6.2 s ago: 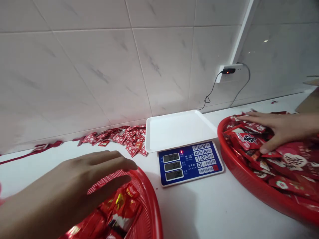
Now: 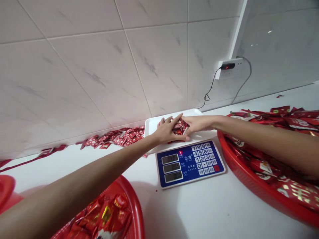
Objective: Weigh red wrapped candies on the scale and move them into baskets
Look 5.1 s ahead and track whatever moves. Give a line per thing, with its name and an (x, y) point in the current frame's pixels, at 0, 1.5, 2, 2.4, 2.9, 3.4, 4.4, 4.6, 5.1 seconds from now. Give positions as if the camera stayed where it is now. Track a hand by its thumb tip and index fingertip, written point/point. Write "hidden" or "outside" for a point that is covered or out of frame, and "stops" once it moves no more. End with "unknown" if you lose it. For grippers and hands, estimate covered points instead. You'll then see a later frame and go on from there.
bunch of red and gold wrapped candies: hidden hidden (249, 134) (261, 125) (222, 104) (185, 127) stops
handful of red wrapped candies: hidden hidden hidden hidden hidden hidden (238, 137) (239, 137) (280, 118)
right hand: (186, 139)/(168, 126) (260, 143)/(243, 118) (258, 140)/(237, 124) (261, 132)/(247, 122) (220, 116)/(211, 104) (240, 135)/(224, 118) (246, 149)/(232, 136) (250, 145)/(237, 138) (271, 125)/(267, 125)

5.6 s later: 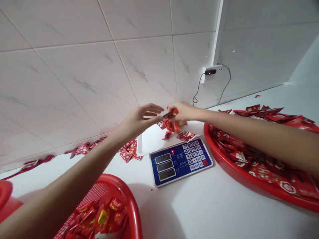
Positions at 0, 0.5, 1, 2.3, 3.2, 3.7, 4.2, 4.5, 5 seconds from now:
long red wrapped candy: hidden hidden hidden hidden (215, 135) (188, 110) (182, 124) stops
left hand: (165, 117)/(165, 113) (160, 124)/(160, 120) (158, 133)/(159, 130) (154, 128)/(157, 126) (158, 134)/(158, 133) (154, 132)/(155, 130) (151, 136)/(151, 133) (157, 138)/(153, 124) (174, 132)/(159, 108)
right hand: (170, 122)/(167, 118) (218, 136)/(214, 135) (228, 150)/(223, 149) (198, 125)/(194, 125) (222, 142)/(224, 144) (192, 110)/(191, 107) (198, 117)/(196, 111) (191, 124)/(183, 108) (174, 132)/(172, 109)

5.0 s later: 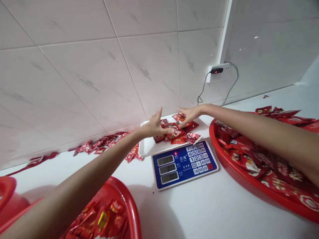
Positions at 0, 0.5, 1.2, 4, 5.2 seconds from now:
bunch of red and gold wrapped candies: (175, 130) (176, 131) (176, 128) (137, 130) (167, 123)
left hand: (177, 132)/(162, 107) (181, 141)/(168, 117) (185, 141)/(175, 114) unknown
right hand: (177, 132)/(175, 108) (182, 134)/(176, 119) (176, 135)/(171, 126) (150, 151)/(147, 148) (161, 117)/(166, 116)

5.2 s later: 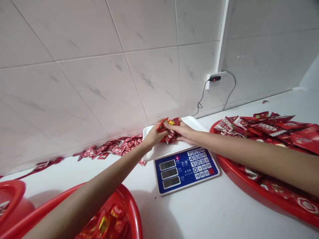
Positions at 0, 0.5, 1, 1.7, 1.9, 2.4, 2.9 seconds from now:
bunch of red and gold wrapped candies: (169, 129) (171, 130) (171, 131) (155, 123) (160, 129) (168, 125) (155, 129)
left hand: (168, 132)/(168, 121) (177, 141)/(178, 125) (177, 137)/(176, 128) (166, 129)/(166, 123) (168, 134)/(167, 130) (177, 130)/(174, 125) (164, 131)/(163, 127)

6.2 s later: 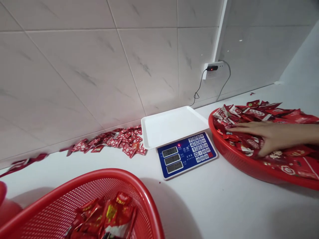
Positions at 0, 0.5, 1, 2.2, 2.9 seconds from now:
handful of red and white wrapped candies: hidden (241, 128) (256, 81) (181, 121) (188, 120)
right hand: (253, 153)/(228, 130) (246, 131)/(232, 131) (225, 103)/(218, 97) (170, 125)/(165, 115) (233, 131)/(219, 121)

